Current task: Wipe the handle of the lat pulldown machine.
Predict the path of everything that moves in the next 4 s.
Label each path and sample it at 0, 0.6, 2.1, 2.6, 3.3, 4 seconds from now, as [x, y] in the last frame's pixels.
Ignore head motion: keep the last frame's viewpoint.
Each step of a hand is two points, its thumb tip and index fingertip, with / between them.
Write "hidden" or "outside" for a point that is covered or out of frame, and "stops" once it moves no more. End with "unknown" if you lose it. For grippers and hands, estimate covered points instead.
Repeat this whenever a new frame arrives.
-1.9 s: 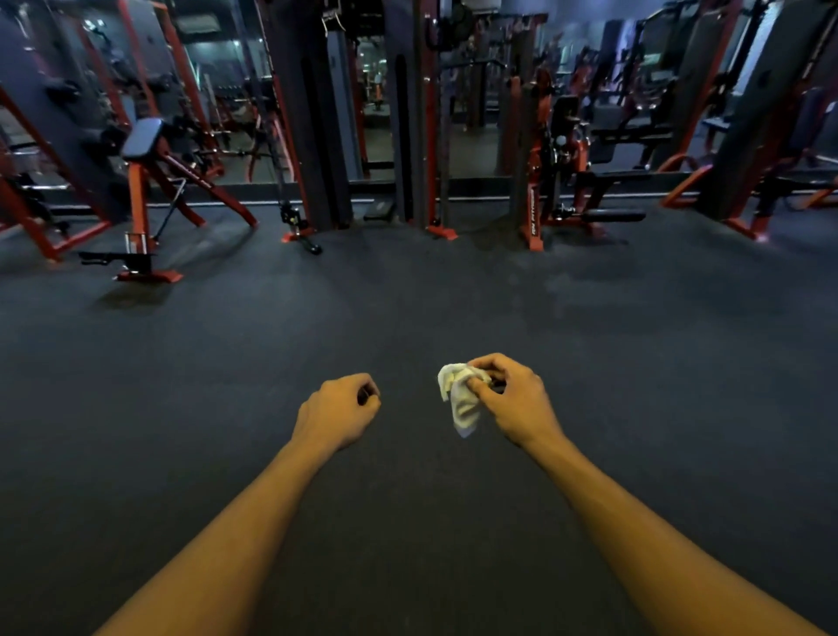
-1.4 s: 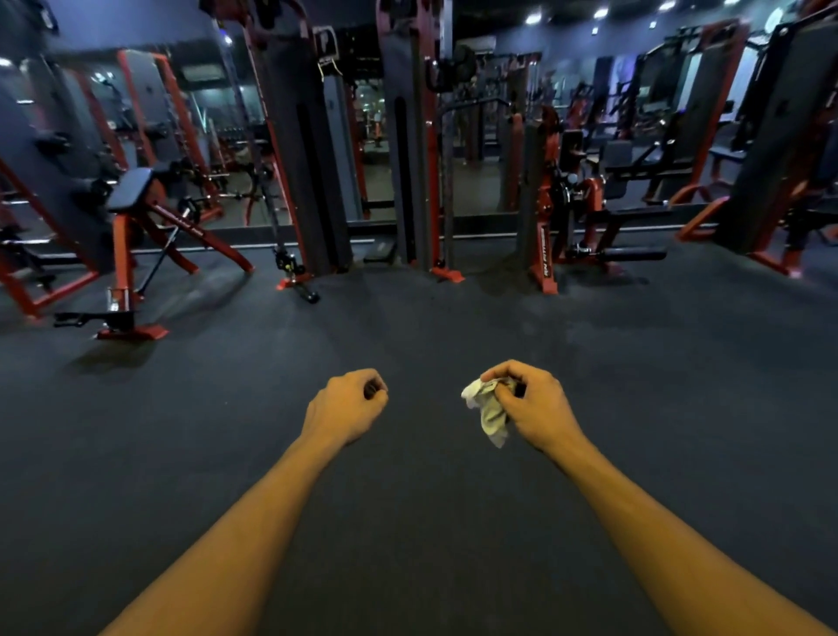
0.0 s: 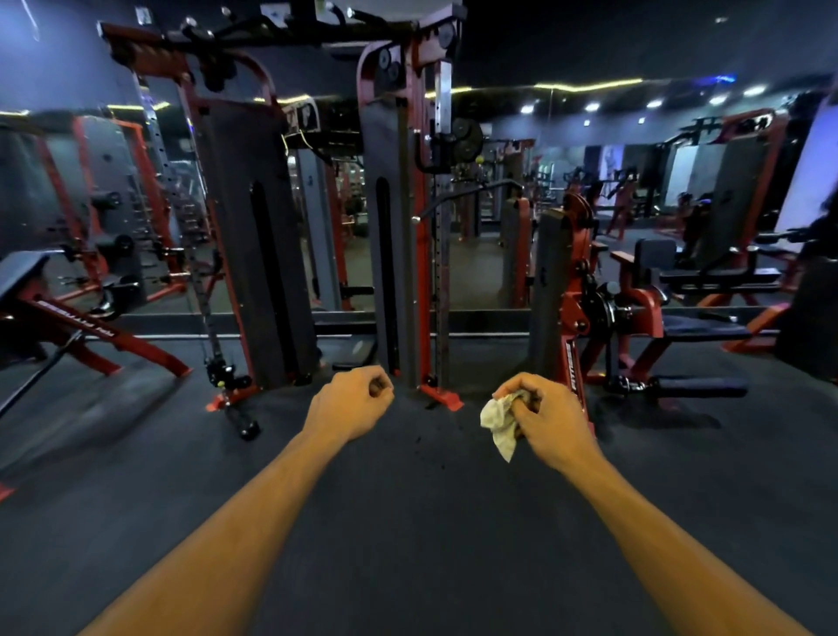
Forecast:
crumpled white wipe: [501, 422] [440, 299] [409, 169] [418, 152] [418, 136] [416, 130]
left hand: [392, 391]/[393, 395] [382, 298]/[382, 299] [377, 188]/[378, 186] [397, 170]/[400, 166] [432, 144]/[432, 135] [436, 142]/[431, 131]
right hand: [518, 407]/[499, 405] [446, 290]/[436, 287] [411, 169]/[406, 165] [421, 151]/[417, 149] [419, 136]/[418, 134] [418, 128]/[415, 132]

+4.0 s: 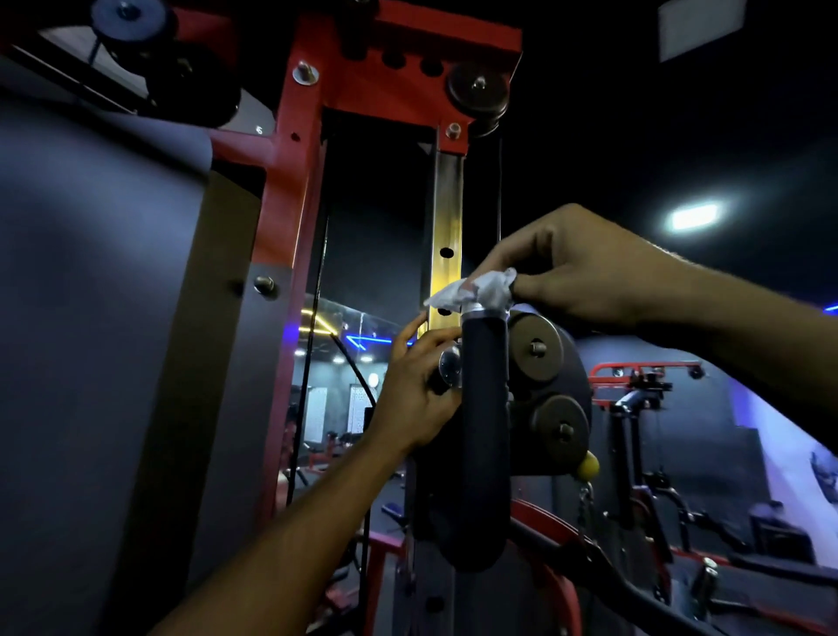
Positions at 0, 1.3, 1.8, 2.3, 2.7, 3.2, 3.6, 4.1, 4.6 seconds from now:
crumpled white wipe: [477, 291] [512, 340] [520, 389] [519, 370] [522, 340] [533, 361] [541, 392] [507, 445] [510, 341]
left hand: [479, 373]/[486, 323] [399, 321]/[429, 305] [421, 274]/[490, 288] [426, 288]/[495, 290] [424, 298]/[482, 295] [405, 303]/[467, 295] [402, 305]/[484, 302] [414, 306]/[480, 298] [360, 301]/[449, 260]
right hand: [495, 285]/[471, 298] [524, 370]/[528, 339] [536, 387]/[529, 361] [512, 399]/[516, 366] [514, 361]/[522, 332] [529, 369]/[534, 345] [543, 392]/[540, 378] [504, 413]/[506, 405] [513, 398]/[509, 363]

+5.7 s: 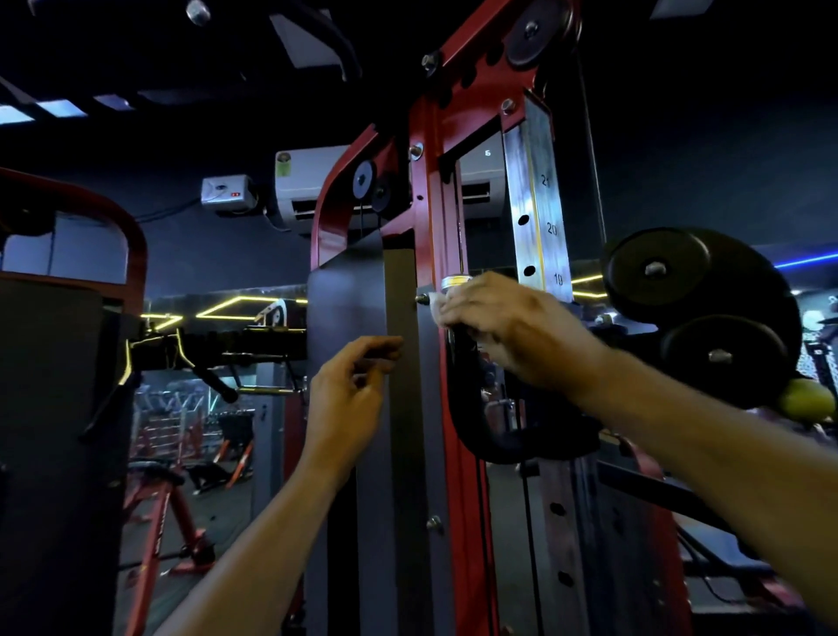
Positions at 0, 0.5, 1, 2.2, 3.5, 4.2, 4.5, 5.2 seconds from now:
crumpled white wipe: [439, 306] [487, 317] [498, 426] [516, 447] [535, 466] [537, 451] [538, 444] [465, 355]
left hand: [377, 370]/[399, 340] [413, 312]/[448, 258] [437, 316]/[465, 276] [477, 313]/[464, 271] [434, 284]/[465, 273] unknown
right hand: [471, 347]/[443, 328] [487, 313]/[480, 299] [495, 432]/[486, 419] [524, 443]/[514, 436] [541, 465]/[542, 462] unknown

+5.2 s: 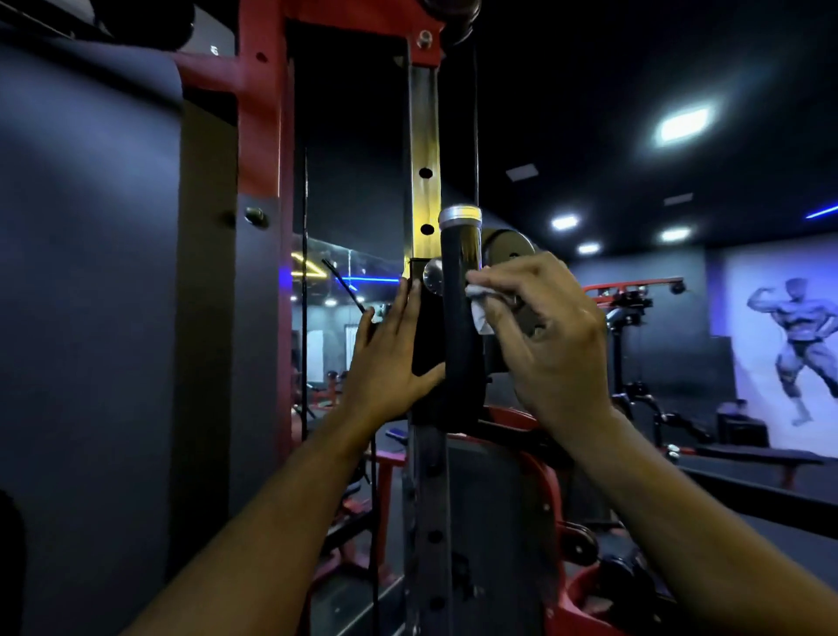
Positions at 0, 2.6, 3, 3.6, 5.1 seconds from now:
crumpled white wipe: [482, 307] hidden hidden hidden [457, 389]

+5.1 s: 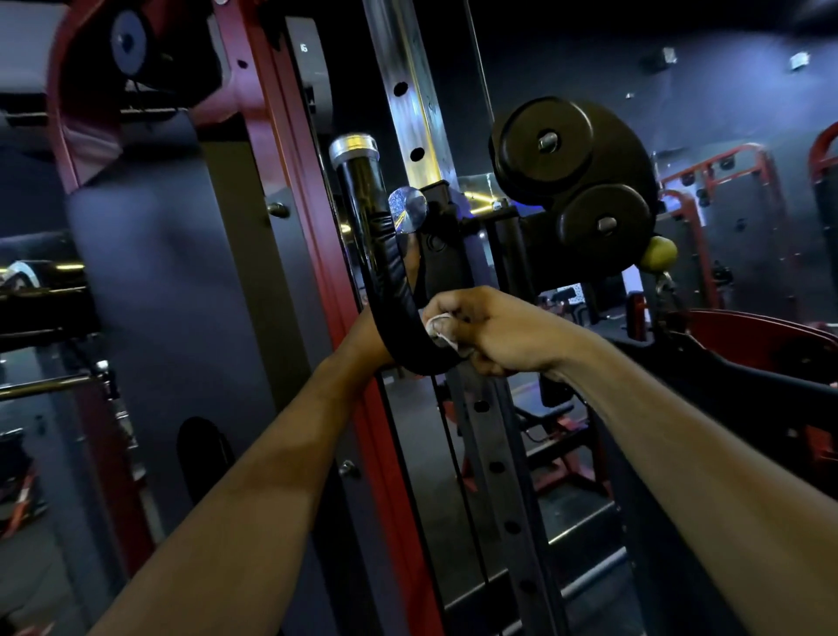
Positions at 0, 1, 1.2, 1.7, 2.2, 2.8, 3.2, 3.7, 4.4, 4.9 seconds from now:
crumpled white wipe: [441, 329] [387, 162] [395, 213] [328, 150] [408, 350] outside hidden hidden hidden hidden
long black lat pulldown bar: [670, 362] [670, 362] [670, 362] [670, 362] [670, 362] [670, 362] [670, 362] [670, 362] [758, 358] [750, 361]
left hand: [410, 316]/[416, 318] [298, 276]/[307, 205] [282, 269]/[282, 201] [283, 277]/[278, 200] [312, 300]/[299, 211] [560, 402]/[547, 260] unknown
right hand: [434, 322]/[432, 343] [390, 144]/[369, 159] [403, 186]/[383, 220] [404, 209]/[340, 171] [452, 364]/[401, 354] outside unknown

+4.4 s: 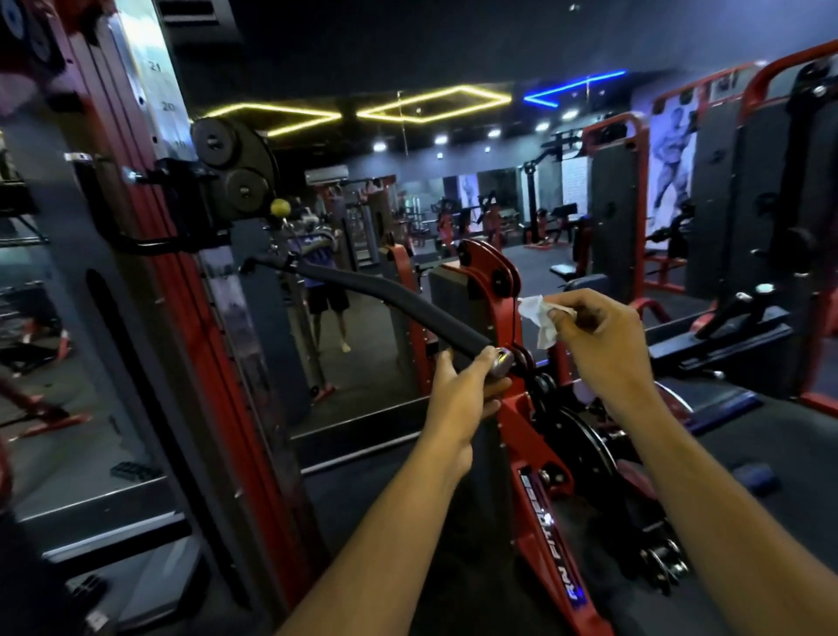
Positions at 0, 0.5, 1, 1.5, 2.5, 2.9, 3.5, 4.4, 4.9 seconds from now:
crumpled white wipe: [541, 319] [443, 352] [402, 375] [360, 321] [333, 305] [326, 273] [321, 279] [294, 306] [296, 310]
long black lat pulldown bar: [293, 265] [295, 266] [299, 266] [301, 263] [321, 263] [338, 268] [362, 271] [374, 268] [363, 267]
left hand: [491, 351]/[483, 346] [463, 411]/[440, 390] [399, 389]/[366, 375] [393, 400]/[366, 379] [284, 288]/[264, 259] [290, 271]/[290, 257] [298, 267]/[293, 262] [305, 267]/[301, 244] [293, 277]/[285, 238]
right hand: [553, 314]/[545, 307] [450, 355]/[444, 340] [409, 373]/[403, 360] [361, 319]/[355, 309] [335, 294]/[326, 295] [327, 269]/[321, 268] [323, 277]/[314, 275] [290, 307]/[290, 296] [292, 311]/[293, 301]

